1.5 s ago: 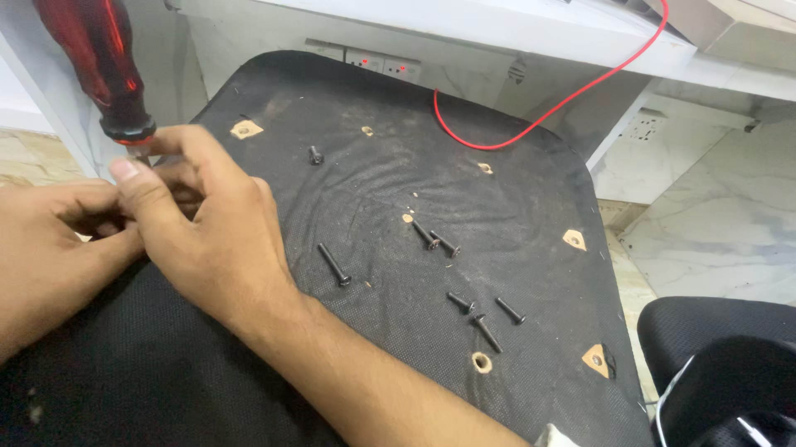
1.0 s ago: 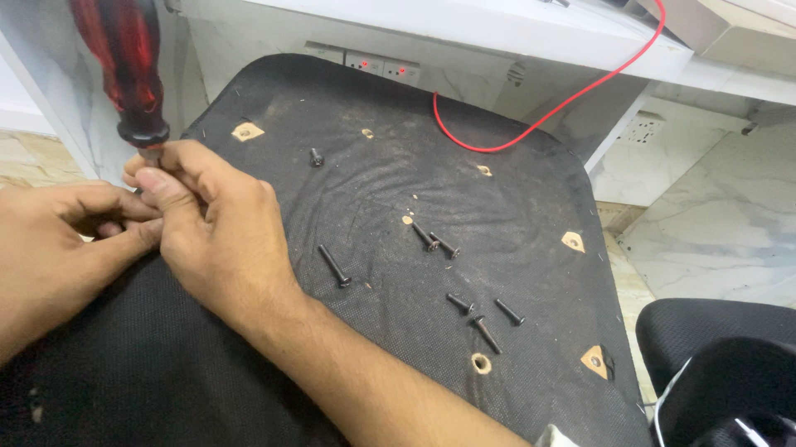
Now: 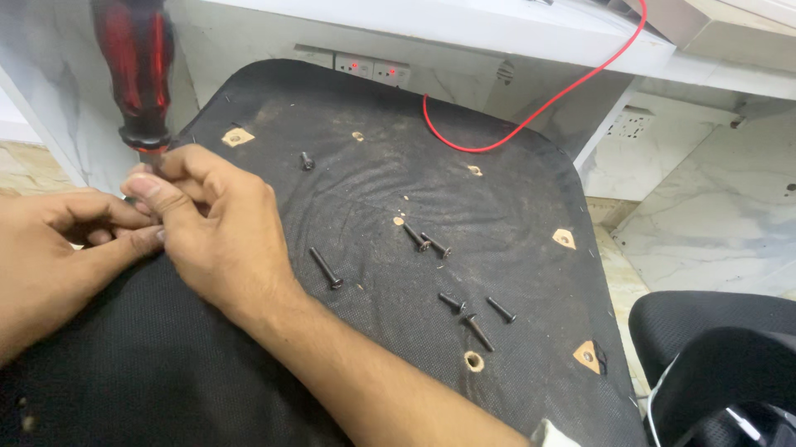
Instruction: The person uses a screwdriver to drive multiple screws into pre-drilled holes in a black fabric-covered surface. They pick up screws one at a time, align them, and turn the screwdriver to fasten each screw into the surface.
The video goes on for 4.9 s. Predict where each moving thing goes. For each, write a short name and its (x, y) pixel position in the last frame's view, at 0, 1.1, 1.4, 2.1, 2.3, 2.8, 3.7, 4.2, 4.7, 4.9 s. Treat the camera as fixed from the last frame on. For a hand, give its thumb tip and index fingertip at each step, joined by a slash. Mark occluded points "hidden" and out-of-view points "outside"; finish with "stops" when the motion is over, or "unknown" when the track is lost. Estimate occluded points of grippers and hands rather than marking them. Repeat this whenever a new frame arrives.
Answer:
red and black screwdriver: (142, 97) (133, 94) (109, 106) (136, 102) (138, 95) (162, 101) (121, 96) (145, 92) (137, 96) (136, 89)
right hand: (139, 178)/(143, 179) (141, 181)/(137, 176) (128, 190)/(156, 186) (130, 184)/(148, 191) (139, 173)/(140, 196) (144, 174)/(157, 179) (135, 184)/(157, 171) (141, 167)/(138, 174) (140, 178)/(137, 179) (141, 179)/(144, 168)

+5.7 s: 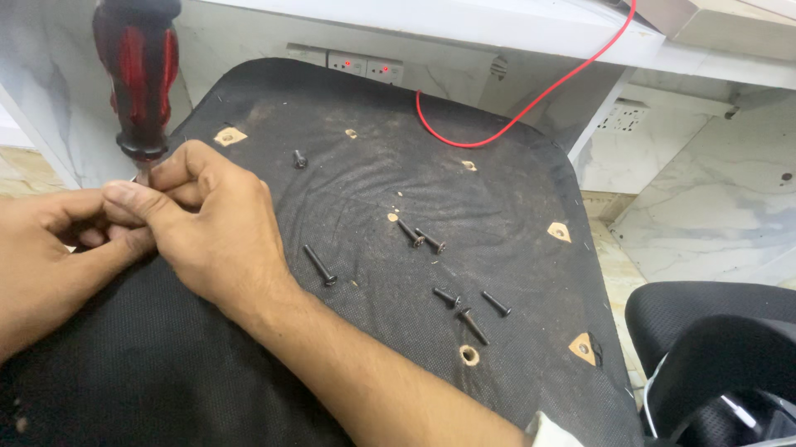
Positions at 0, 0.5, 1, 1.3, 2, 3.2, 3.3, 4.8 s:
red and black screwdriver: (142, 99) (117, 91) (130, 99) (116, 106) (130, 100) (135, 104) (128, 103) (76, 116)
right hand: (124, 189)/(152, 196) (123, 189)/(138, 167) (131, 183)/(125, 186) (124, 192)/(151, 190) (129, 186)/(153, 185) (128, 189)/(154, 187) (126, 188)/(151, 194) (115, 197)/(142, 202)

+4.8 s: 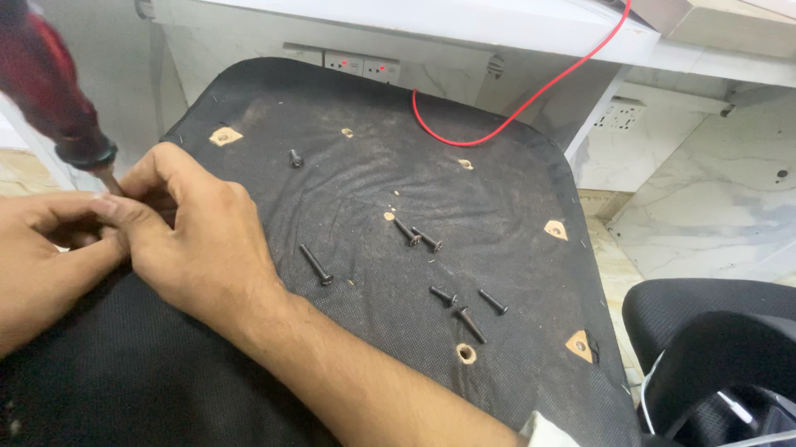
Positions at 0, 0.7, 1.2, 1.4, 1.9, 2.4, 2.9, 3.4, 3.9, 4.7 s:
red and black screwdriver: (65, 114) (141, 103) (97, 103) (71, 107) (60, 114) (65, 108) (70, 98) (202, 69) (400, 48) (467, 227)
short black screw: hidden hidden hidden hidden hidden hidden hidden hidden (307, 143) (393, 149)
left hand: (131, 232)/(138, 220) (143, 232)/(145, 230) (141, 237)/(146, 228) (137, 237)/(146, 223) (125, 242)/(134, 233) (131, 240)/(135, 227) (134, 255)/(136, 235) (172, 220)/(139, 221) (304, 122)/(311, 143) (387, 148)/(395, 154)
right hand: (106, 197)/(134, 201) (121, 187)/(123, 188) (111, 190)/(120, 182) (109, 195)/(123, 169) (93, 199)/(105, 183) (106, 190)/(116, 189) (112, 179)/(118, 171) (194, 140)/(197, 140) (351, 96)/(346, 95) (419, 155)/(428, 171)

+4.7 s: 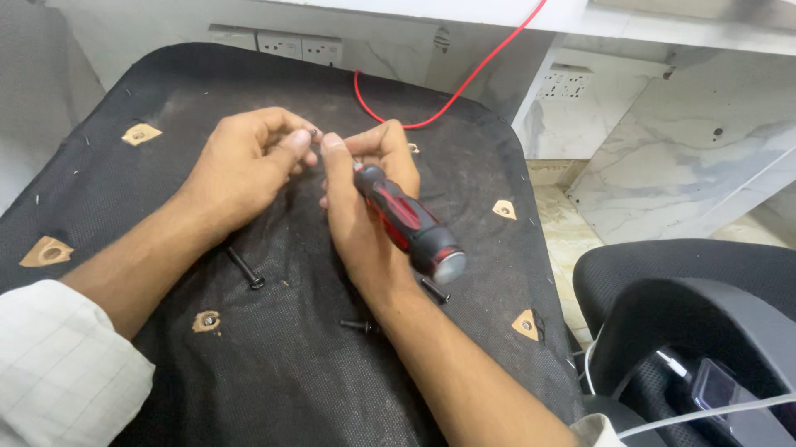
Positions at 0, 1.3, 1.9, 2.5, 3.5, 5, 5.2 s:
red and black screwdriver: (393, 211) (466, 175) (460, 171) (436, 169) (528, 129) (449, 188) (441, 177)
long black screw: (245, 268) (245, 268) (245, 268) (245, 268) (245, 268) (245, 268) (215, 263)
medium black screw: hidden (323, 218) (307, 219) (291, 220) stops
medium black screw: hidden (342, 217) (314, 195) hidden (305, 200) stops
short black screw: (357, 325) (357, 325) (357, 325) (357, 325) hidden (263, 290) (277, 251)
short black screw: (312, 133) hidden (341, 195) (320, 177) (320, 185) stops
left hand: (307, 133)/(319, 139) (359, 246)/(352, 217) (335, 210)/(326, 196) (324, 190)/(302, 186) (448, 333)/(416, 317) (260, 316)/(188, 188) (284, 269)/(221, 155)
right hand: (329, 138)/(344, 155) (396, 142)/(399, 163) (388, 146)/(394, 163) (360, 155)/(376, 170) (433, 117)/(439, 130) (394, 139)/(387, 148) (391, 136)/(381, 145)

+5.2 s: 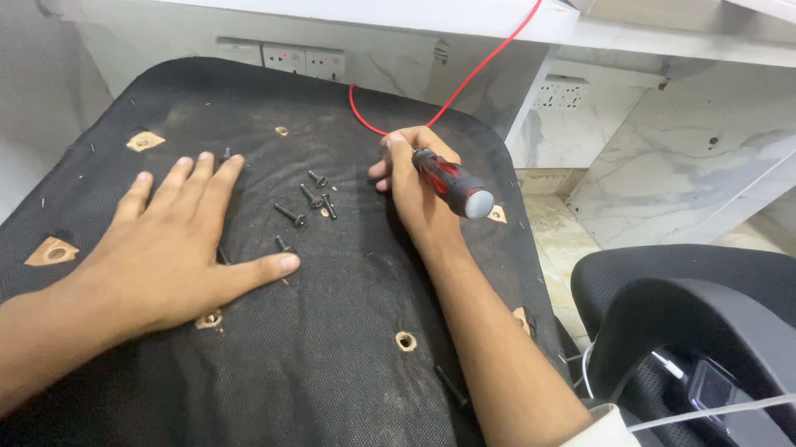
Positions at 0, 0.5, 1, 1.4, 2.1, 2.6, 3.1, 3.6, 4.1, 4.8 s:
red and black screwdriver: (442, 178) (456, 175) (467, 168) (449, 179) (449, 167) (457, 165) (455, 168) (453, 169) (450, 162) (461, 164)
short black screw: (226, 154) (287, 140) (263, 157) hidden hidden hidden hidden hidden hidden hidden
long black screw: (223, 255) (241, 249) (265, 241) stops
short black screw: (282, 245) (289, 234) (297, 222) (297, 222) hidden hidden hidden hidden hidden hidden
long black screw: (451, 385) (451, 385) (363, 253) (314, 182) hidden hidden hidden hidden hidden hidden
thin black screw: (330, 206) (330, 206) (330, 206) (330, 206) (334, 207) (332, 221) stops
left hand: (288, 263)/(230, 152) (355, 267)/(336, 175) (464, 392)/(443, 361) (318, 200)/(300, 187) (322, 228)/(326, 192) (316, 222)/(322, 207) (320, 233)/(331, 195) (305, 217)/(324, 201) (309, 219)/(315, 189) (349, 209)/(319, 190)
right hand: (394, 137)/(384, 146) (400, 134)/(390, 144) (408, 136)/(394, 145) (395, 126)/(381, 152) (374, 154)/(372, 166) (378, 155)/(393, 176) (378, 152)/(395, 173) (377, 155)/(392, 174) (375, 161)/(375, 174) (388, 152)/(392, 169)

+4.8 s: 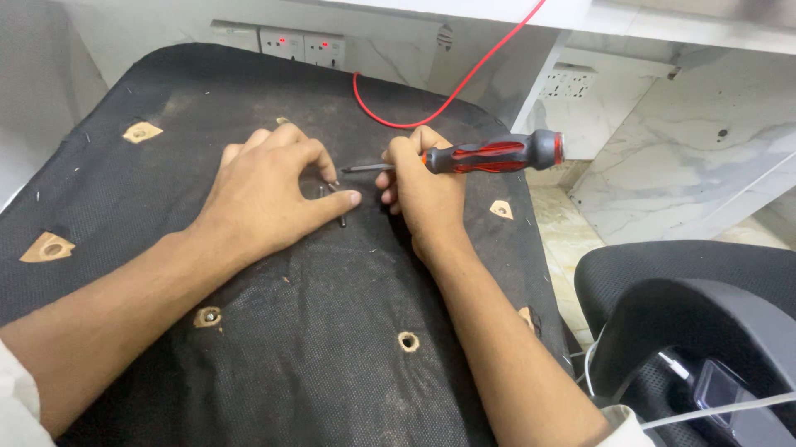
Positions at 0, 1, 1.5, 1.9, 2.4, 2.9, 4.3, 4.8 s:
red and black screwdriver: (470, 158) (458, 154) (459, 156) (460, 156) (458, 154) (453, 155) stops
thin black screw: (342, 217) (314, 219) (314, 219) (320, 209) (312, 217) stops
left hand: (353, 203)/(322, 183) (327, 213)/(321, 187) (330, 209)/(324, 186) (330, 192)/(322, 184) (326, 199)/(313, 192) (321, 209)/(314, 180) stops
right hand: (393, 144)/(398, 163) (369, 162)/(392, 174) (371, 159)/(391, 173) (374, 157)/(392, 171) (369, 160)/(388, 173) (365, 160)/(386, 173) (352, 164)/(379, 172) (359, 160)/(385, 170)

